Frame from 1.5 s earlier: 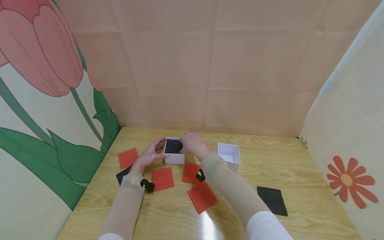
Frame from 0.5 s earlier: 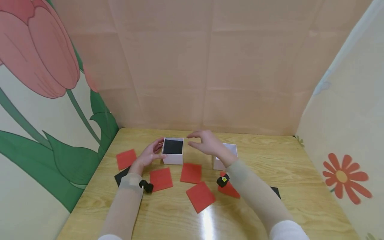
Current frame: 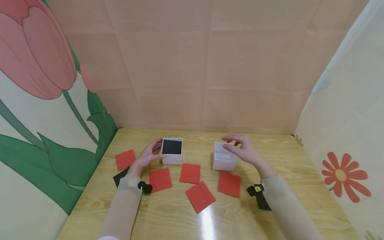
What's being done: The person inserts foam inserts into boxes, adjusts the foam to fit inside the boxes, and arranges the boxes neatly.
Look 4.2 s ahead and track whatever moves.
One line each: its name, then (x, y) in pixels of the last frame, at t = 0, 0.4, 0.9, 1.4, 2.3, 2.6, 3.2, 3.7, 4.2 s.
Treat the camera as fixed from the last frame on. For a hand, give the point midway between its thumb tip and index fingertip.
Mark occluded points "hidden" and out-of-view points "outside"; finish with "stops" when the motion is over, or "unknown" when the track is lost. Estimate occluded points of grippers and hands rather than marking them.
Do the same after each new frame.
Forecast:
black foam square: (263, 202) (263, 202) (263, 202) (267, 196) (265, 192) (264, 189) (260, 176) (257, 169) (253, 161)
right hand: (230, 143) (256, 164) (269, 186) (270, 194) (270, 195) (269, 192) (267, 178) (264, 170) (261, 162)

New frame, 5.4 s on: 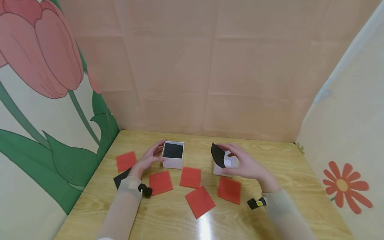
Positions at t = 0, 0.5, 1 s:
black foam square: (218, 155) (199, 150) (185, 150)
right hand: (227, 158) (206, 152) (191, 151)

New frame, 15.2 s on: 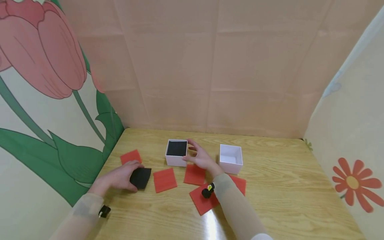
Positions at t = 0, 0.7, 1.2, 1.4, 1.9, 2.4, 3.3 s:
black foam square: (140, 178) (142, 174) (147, 167) (150, 163) (159, 155) (169, 148) (178, 148)
left hand: (148, 178) (150, 175) (156, 169) (159, 165) (168, 157) (178, 149) (186, 147)

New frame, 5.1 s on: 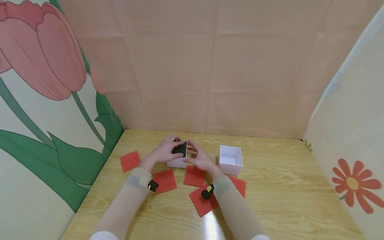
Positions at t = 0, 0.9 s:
left hand: (191, 149) (177, 147)

